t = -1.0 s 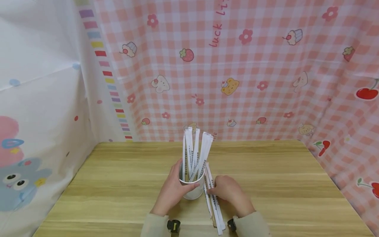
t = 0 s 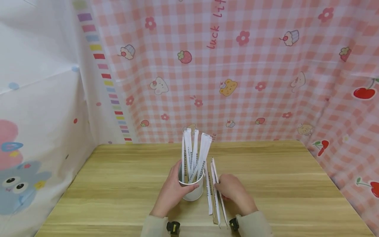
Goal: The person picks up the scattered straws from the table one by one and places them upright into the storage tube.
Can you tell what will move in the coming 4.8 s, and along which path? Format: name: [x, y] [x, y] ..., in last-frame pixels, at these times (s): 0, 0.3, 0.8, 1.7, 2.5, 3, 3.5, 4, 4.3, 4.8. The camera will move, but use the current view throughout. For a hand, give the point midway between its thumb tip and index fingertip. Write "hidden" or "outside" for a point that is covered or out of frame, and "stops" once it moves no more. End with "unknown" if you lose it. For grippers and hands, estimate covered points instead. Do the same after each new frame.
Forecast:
white paper-wrapped straw with black end mark: [220, 192] [222, 186] [220, 163] [211, 163] [214, 160] [222, 156] [202, 162] stops
right hand: [216, 184] [217, 177] [214, 158] [205, 166] [207, 163] [212, 157] [198, 171] [205, 166] [213, 170] [214, 185]

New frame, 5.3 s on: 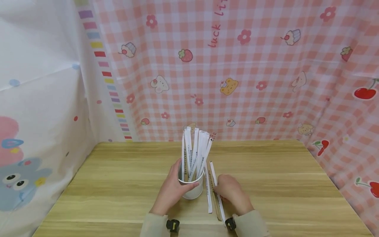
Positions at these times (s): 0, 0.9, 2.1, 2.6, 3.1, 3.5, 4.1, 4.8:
white paper-wrapped straw with black end mark: [218, 193] [230, 149] [199, 159] stops
brown paper-wrapped straw: [214, 193] [214, 193] [214, 193] [214, 193] [213, 192] [216, 191] [221, 171] [228, 145]
right hand: [216, 187] [223, 153] [199, 169] [211, 166] [210, 184] [215, 188] [218, 169] [214, 156]

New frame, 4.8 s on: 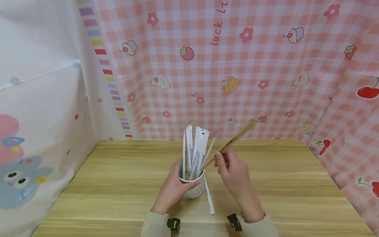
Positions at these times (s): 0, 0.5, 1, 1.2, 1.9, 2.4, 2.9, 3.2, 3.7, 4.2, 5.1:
brown paper-wrapped straw: [229, 144] [207, 157] [203, 160] [202, 161] [202, 161] [202, 161] [202, 161] [202, 161] [202, 161] [202, 161] hidden
white paper-wrapped straw with printed text: [207, 190] [207, 190] [207, 190] [207, 190] [207, 189] [208, 190] [213, 191] [217, 181] [212, 144] [212, 148] [205, 151]
right hand: [215, 154] [202, 165] [202, 167] [208, 166] [206, 184] [207, 190] [212, 190] [213, 179] [208, 158] [204, 158] [204, 162]

